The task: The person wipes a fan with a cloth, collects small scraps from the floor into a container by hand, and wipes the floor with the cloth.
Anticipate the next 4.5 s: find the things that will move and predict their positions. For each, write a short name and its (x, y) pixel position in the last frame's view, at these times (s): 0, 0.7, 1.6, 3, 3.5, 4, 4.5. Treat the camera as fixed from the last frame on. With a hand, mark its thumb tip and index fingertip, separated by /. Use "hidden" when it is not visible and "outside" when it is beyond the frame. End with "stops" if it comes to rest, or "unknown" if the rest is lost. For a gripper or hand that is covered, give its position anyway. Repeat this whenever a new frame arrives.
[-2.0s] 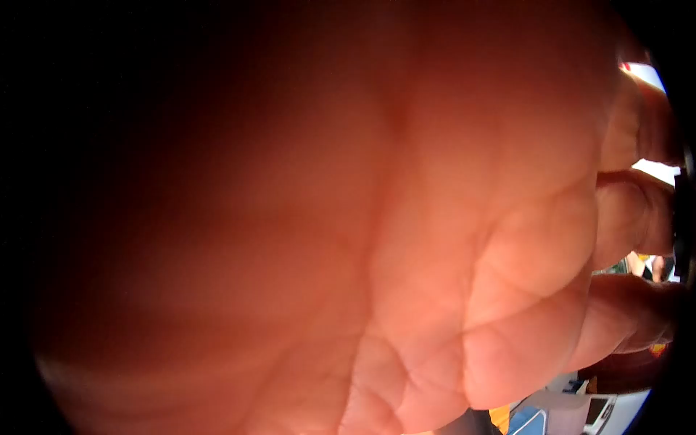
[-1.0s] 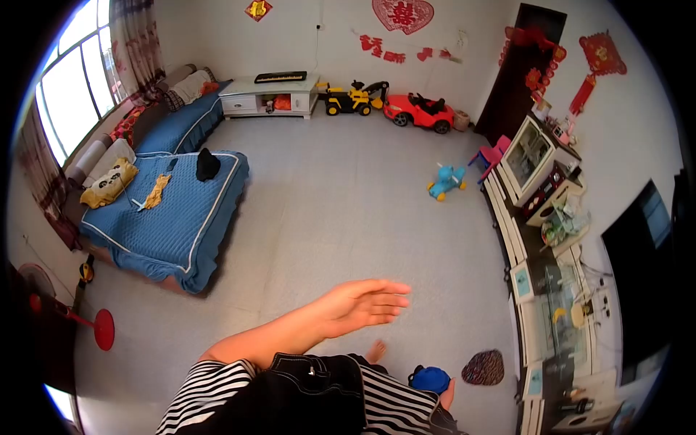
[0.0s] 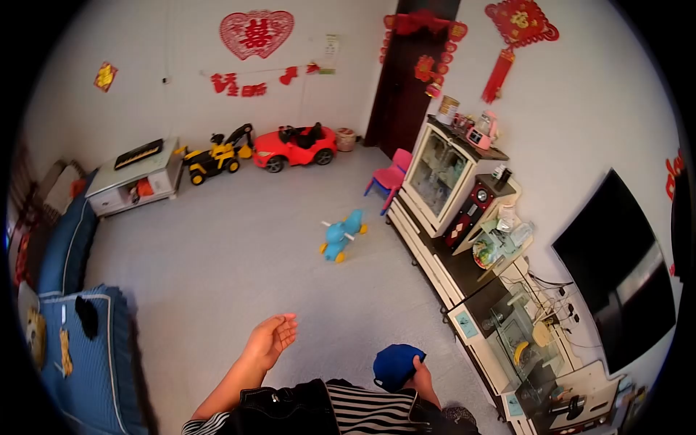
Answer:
blue cloth: (396, 366) (454, 243) (450, 160) (494, 158) (492, 157) (493, 157) (462, 180)
left hand: (281, 318)/(293, 317) (423, 203)/(424, 208) (452, 154)/(452, 159) (473, 170)/(472, 174) (462, 173)/(460, 177) (450, 177)/(448, 182) (444, 201)/(439, 208)
right hand: (416, 355)/(406, 351) (465, 234)/(458, 235) (452, 159)/(453, 160) (493, 161)/(493, 154) (494, 162)/(493, 155) (495, 160)/(493, 154) (468, 183)/(466, 180)

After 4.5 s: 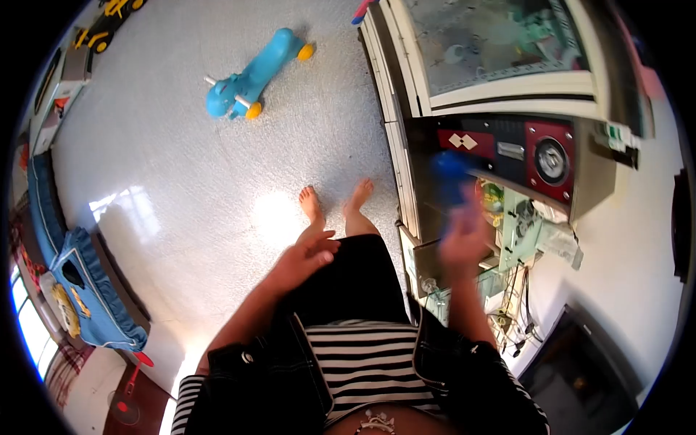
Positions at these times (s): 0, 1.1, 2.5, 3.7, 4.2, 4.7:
blue cloth: (451, 177) (319, 225) outside outside outside outside
left hand: (331, 254)/(335, 234) (317, 217)/(328, 225) unknown
right hand: (457, 209)/(463, 186) (348, 163)/(349, 163) (377, 357)/(378, 355) (281, 391)/(284, 389) (248, 387)/(252, 388) (239, 344)/(243, 343)

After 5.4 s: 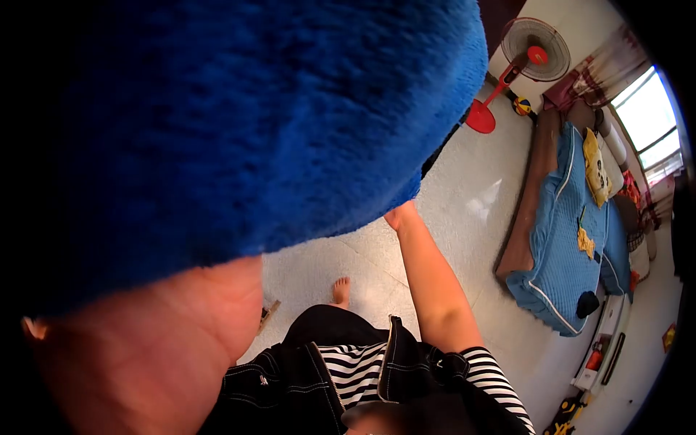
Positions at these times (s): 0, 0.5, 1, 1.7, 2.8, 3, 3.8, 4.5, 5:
blue cloth: (261, 130) (318, 70) (455, 165) (498, 82) (552, 13) (556, 31) (545, 15) (543, 72) (540, 12)
red pedestal fan: (527, 59) (527, 59) (527, 59) (527, 59) (513, 41) (514, 39) (514, 48) (516, 45) (509, 44)
right hand: (391, 178)/(385, 184) (417, 363)/(414, 368) (457, 243)/(466, 237) (496, 86)/(498, 81) (549, 16)/(550, 11) (557, 31)/(559, 30) (539, 16)/(542, 12) (550, 70)/(550, 72) (536, 15)/(538, 11)

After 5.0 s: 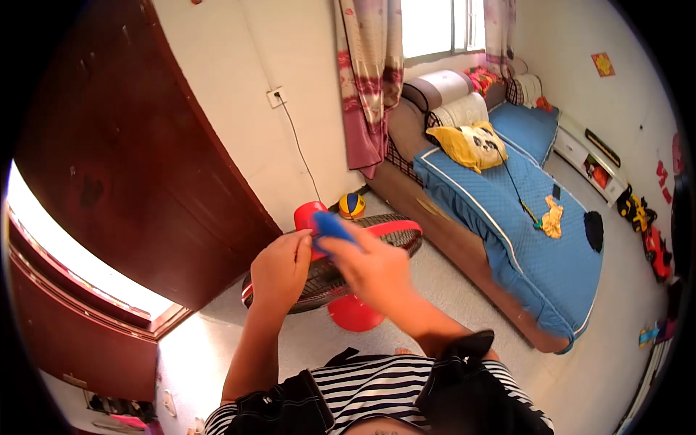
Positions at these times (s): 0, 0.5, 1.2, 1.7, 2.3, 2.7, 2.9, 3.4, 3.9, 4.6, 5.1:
blue cloth: (332, 231) (351, 237) (342, 277) (440, 244) (378, 162) (358, 176) (346, 190) (307, 242) (290, 241) (363, 196) (410, 190)
red pedestal fan: (328, 270) (360, 263) (387, 257) (385, 261) (348, 242) (331, 248) (332, 259) (349, 256) (347, 253) (344, 247) (346, 247)
left hand: (304, 241)/(301, 237) (276, 283)/(292, 277) (324, 324)/(306, 292) (302, 312)/(294, 285) (262, 269)/(266, 250) (275, 291)/(255, 255) (296, 309)/(269, 264) (303, 322)/(258, 280) (302, 323)/(264, 291) (314, 306)/(280, 265) (315, 311)/(285, 267)
right hand: (344, 256)/(330, 240) (354, 261)/(343, 249) (350, 302)/(333, 291) (434, 245)/(443, 224) (371, 181)/(375, 171) (352, 198)/(351, 184) (343, 214)/(339, 200) (309, 245)/(302, 232) (294, 264)/(289, 249) (361, 212)/(361, 202) (406, 175)/(407, 170)

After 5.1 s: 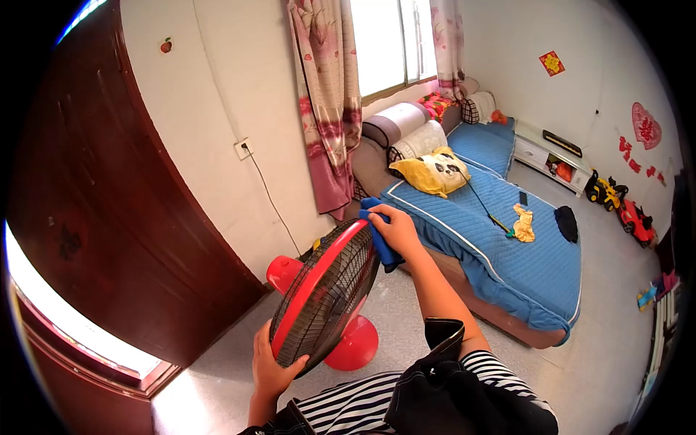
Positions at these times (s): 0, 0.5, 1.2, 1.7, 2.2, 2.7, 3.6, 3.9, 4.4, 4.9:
blue cloth: (377, 231) (334, 253) (384, 258) (396, 328) (443, 391) (528, 383) (582, 355) (598, 346) (638, 324) (641, 291)
red pedestal fan: (324, 294) (323, 302) (340, 294) (336, 297) (319, 296) (299, 315) stops
left hand: (305, 360)/(268, 322) (305, 359)/(268, 324) (305, 371)/(270, 333) (298, 370)/(263, 332) (309, 373)/(264, 340) (467, 357)/(476, 341) (578, 294)/(576, 294) (593, 297)/(592, 297) (632, 321)/(627, 323) (644, 282)/(640, 287)
right hand: (372, 217)/(372, 212) (333, 258)/(332, 248) (375, 239)/(378, 235) (392, 317)/(392, 309) (446, 377)/(443, 369) (533, 371)/(530, 364) (592, 347)/(587, 344) (604, 340)/(601, 337) (644, 318)/(639, 314) (644, 293)/(643, 289)

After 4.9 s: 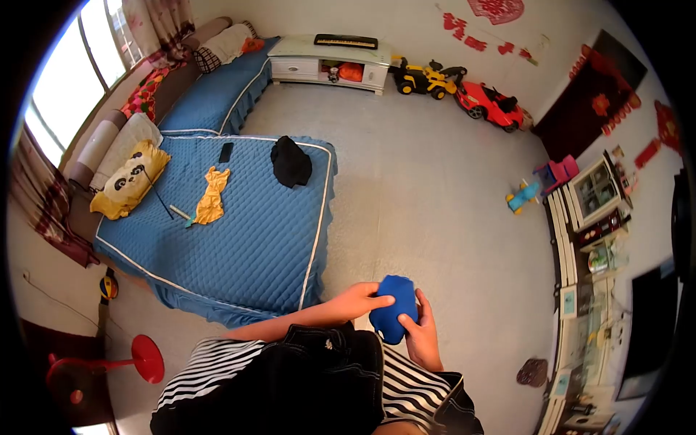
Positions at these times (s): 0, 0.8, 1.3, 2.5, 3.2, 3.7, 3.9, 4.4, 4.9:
blue cloth: (393, 308) (415, 190) (403, 178) (383, 126) (376, 101) (349, 75) (344, 72) (332, 55) (332, 55)
left hand: (391, 296)/(393, 294) (414, 179)/(400, 181) (400, 159)/(398, 158) (385, 105)/(383, 111) (342, 114)/(339, 116) (323, 87)/(322, 97) (320, 82)/(320, 90) (300, 80)/(301, 83) (294, 81)/(298, 82)
right hand: (398, 316)/(416, 291) (432, 170)/(424, 168) (421, 153)/(413, 157) (389, 112)/(387, 112) (375, 83)/(373, 89) (348, 59)/(346, 65) (341, 58)/(341, 63) (311, 54)/(308, 52) (301, 60)/(300, 59)

